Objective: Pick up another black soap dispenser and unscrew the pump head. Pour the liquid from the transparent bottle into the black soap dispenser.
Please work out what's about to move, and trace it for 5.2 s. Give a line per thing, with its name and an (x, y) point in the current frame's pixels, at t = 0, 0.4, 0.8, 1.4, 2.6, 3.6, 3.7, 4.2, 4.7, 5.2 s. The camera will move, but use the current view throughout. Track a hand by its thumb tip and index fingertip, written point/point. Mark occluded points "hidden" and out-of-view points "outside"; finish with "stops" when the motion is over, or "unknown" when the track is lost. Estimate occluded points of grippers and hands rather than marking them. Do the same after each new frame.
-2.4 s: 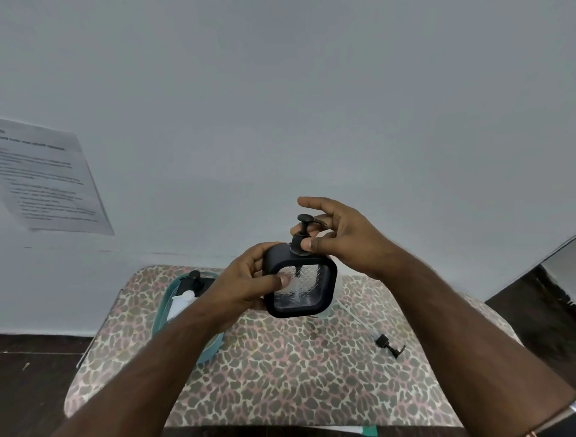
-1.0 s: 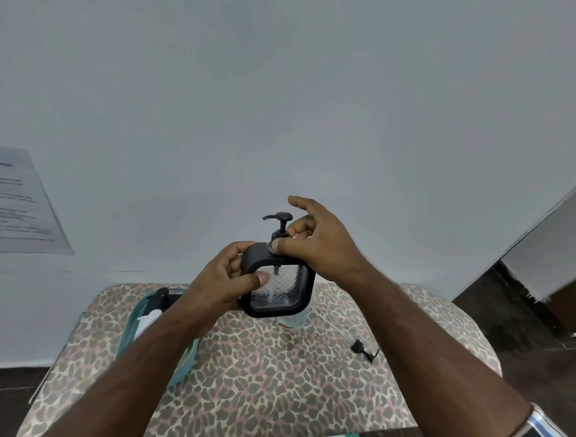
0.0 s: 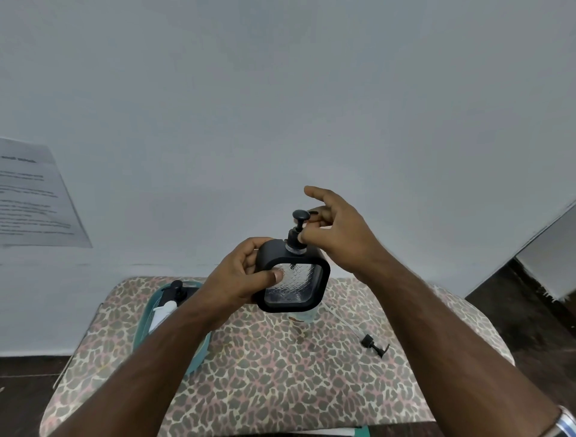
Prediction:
black square soap dispenser: (292, 277) (292, 277) (285, 277) (277, 273) (254, 309) (252, 343) (250, 345) (240, 341) (245, 294) (251, 256)
black pump head: (297, 232) (300, 230) (323, 208) (342, 207) (312, 360) (300, 370) stops
transparent plastic bottle: (304, 315) (304, 315) (304, 315) (304, 315) (304, 315) (312, 295) (310, 299) (308, 326) (300, 248) (307, 195)
left hand: (280, 274)/(280, 247) (279, 274)/(279, 247) (272, 275)/(272, 247) (265, 273)/(265, 245) (243, 323)/(240, 290) (243, 359)/(239, 326) (240, 361)/(236, 328) (229, 355)/(226, 320) (224, 296)/(230, 262) (234, 259)/(223, 223)
right hand: (295, 232)/(305, 186) (293, 235)/(303, 186) (317, 215)/(325, 176) (336, 211)/(352, 175) (315, 378)/(314, 353) (298, 315)/(312, 286) (295, 318)/(309, 291) (303, 329)/(315, 293) (300, 260)/(310, 211) (317, 224)/(320, 163)

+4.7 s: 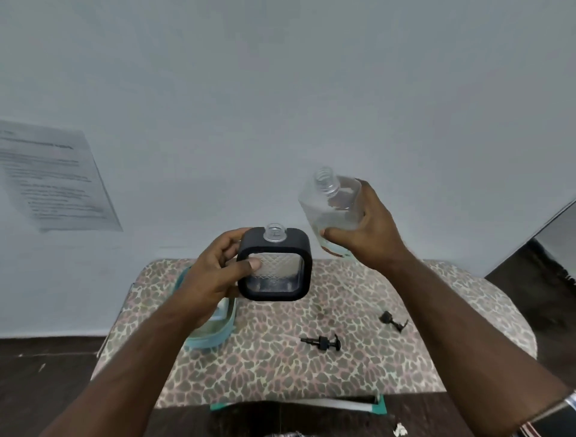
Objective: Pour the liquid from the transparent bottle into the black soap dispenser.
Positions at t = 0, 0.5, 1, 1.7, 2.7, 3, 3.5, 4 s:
black square soap dispenser: (275, 264) (283, 224) (296, 223) (306, 218) (303, 215) (301, 213) stops
transparent plastic bottle: (333, 211) (339, 161) (356, 162) (374, 157) (379, 147) (377, 144) stops
left hand: (257, 264)/(260, 235) (268, 227)/(256, 195) (273, 225)/(268, 191) (285, 222)/(278, 187) (282, 218)/(276, 186) stops
right hand: (326, 231)/(335, 185) (343, 195)/(346, 135) (357, 188)/(356, 128) (374, 173)/(367, 121) (379, 161)/(362, 111) (378, 158)/(361, 109) stops

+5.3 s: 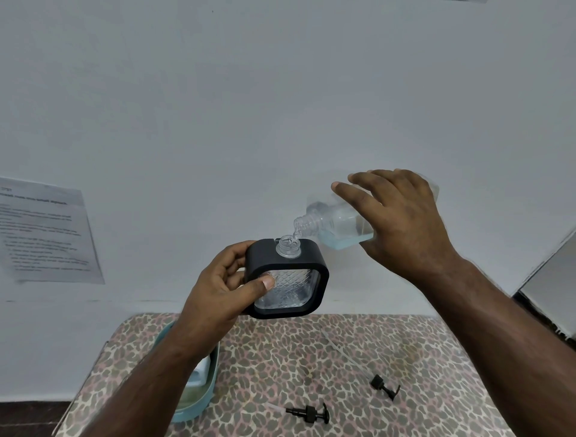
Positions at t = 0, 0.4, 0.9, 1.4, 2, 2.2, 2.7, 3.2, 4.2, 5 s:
transparent plastic bottle: (360, 216) (360, 215) (361, 213) (361, 212) (363, 211) (364, 211) (364, 210) (367, 208) (367, 204) (368, 201)
right hand: (363, 225)/(345, 182) (363, 225)/(345, 181) (363, 224)/(345, 181) (362, 222)/(345, 178) (367, 222)/(346, 178) (369, 222)/(346, 179) (368, 221)/(347, 178) (368, 219)/(349, 177) (368, 216)/(349, 171) (367, 214)/(349, 170)

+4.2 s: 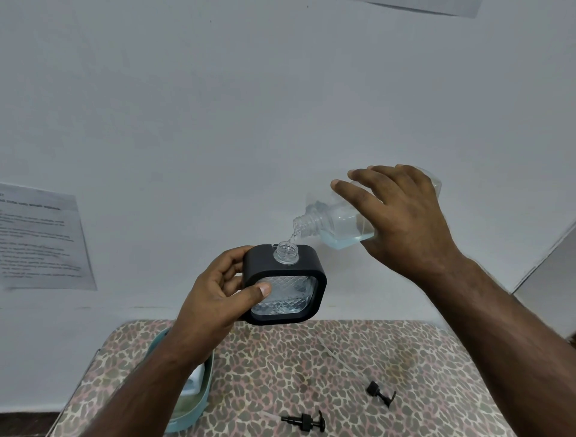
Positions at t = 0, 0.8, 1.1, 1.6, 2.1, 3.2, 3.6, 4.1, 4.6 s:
right hand: (363, 223)/(345, 179) (362, 220)/(345, 178) (363, 218)/(344, 177) (363, 216)/(343, 176) (362, 219)/(342, 177) (365, 216)/(341, 178) (366, 211)/(340, 176) (367, 206)/(338, 174) (369, 201)/(336, 174)

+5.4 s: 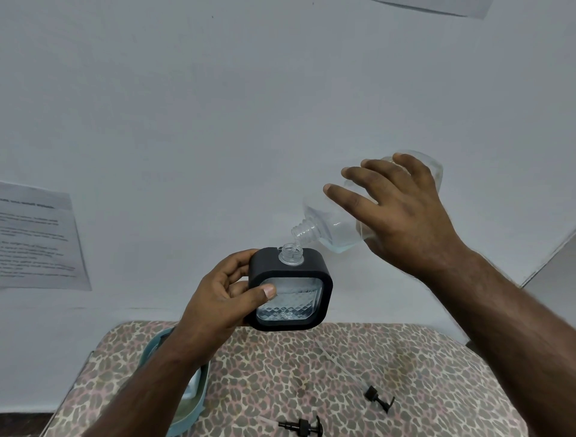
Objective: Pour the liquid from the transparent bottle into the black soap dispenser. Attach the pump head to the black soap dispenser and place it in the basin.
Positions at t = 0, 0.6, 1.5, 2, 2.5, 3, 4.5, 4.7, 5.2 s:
black square soap dispenser: (291, 288) (291, 292) (264, 370) (259, 370) (255, 364) (246, 365) (273, 336) (276, 332) (275, 321)
black pump head: (302, 427) (302, 427) (302, 427) (302, 427) (302, 427) (300, 425) (301, 272) (287, 276) (281, 280)
transparent plastic bottle: (362, 205) (335, 238) (336, 371) (334, 365) (335, 372) stops
left hand: (267, 289)/(266, 258) (274, 298)/(267, 261) (248, 389)/(242, 345) (245, 387)/(237, 344) (239, 378)/(230, 339) (230, 383)/(225, 340) (252, 344)/(253, 308) (254, 337)/(256, 302) (254, 323)/(255, 288)
right hand: (372, 205)/(337, 181) (345, 250)/(336, 203) (334, 390)/(344, 356) (317, 365)/(355, 339) (336, 381)/(367, 369) (305, 417)/outside (297, 266)/(300, 257) (284, 280)/(285, 253) (279, 283)/(271, 242)

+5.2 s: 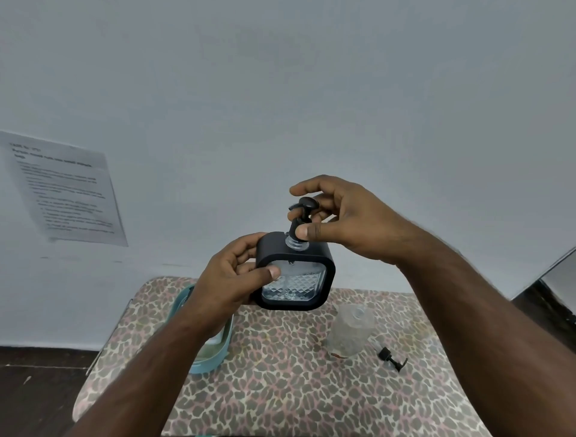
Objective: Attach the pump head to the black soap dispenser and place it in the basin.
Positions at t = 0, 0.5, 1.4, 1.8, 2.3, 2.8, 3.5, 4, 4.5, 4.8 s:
black square soap dispenser: (294, 271) (295, 269) (297, 264) (296, 263) stops
black pump head: (301, 225) (302, 223) (302, 218) (304, 216) (299, 216) (303, 214) (303, 209) (303, 204) (308, 204) (304, 207)
left hand: (274, 271)/(276, 240) (275, 269)/(277, 237) (280, 264)/(276, 232) (278, 264)/(276, 231) (277, 263)/(275, 231) (278, 263)/(277, 232) (278, 261)/(278, 231) (280, 258)/(276, 227) (286, 257)/(279, 227) (283, 262)/(277, 228)
right hand: (299, 233)/(292, 194) (301, 232)/(289, 194) (308, 231)/(305, 173) (298, 232)/(309, 174) (303, 230)/(305, 175) (298, 231)/(308, 171) (290, 224)/(309, 170) (290, 221)/(313, 168) (294, 221)/(309, 170) (302, 225)/(307, 175)

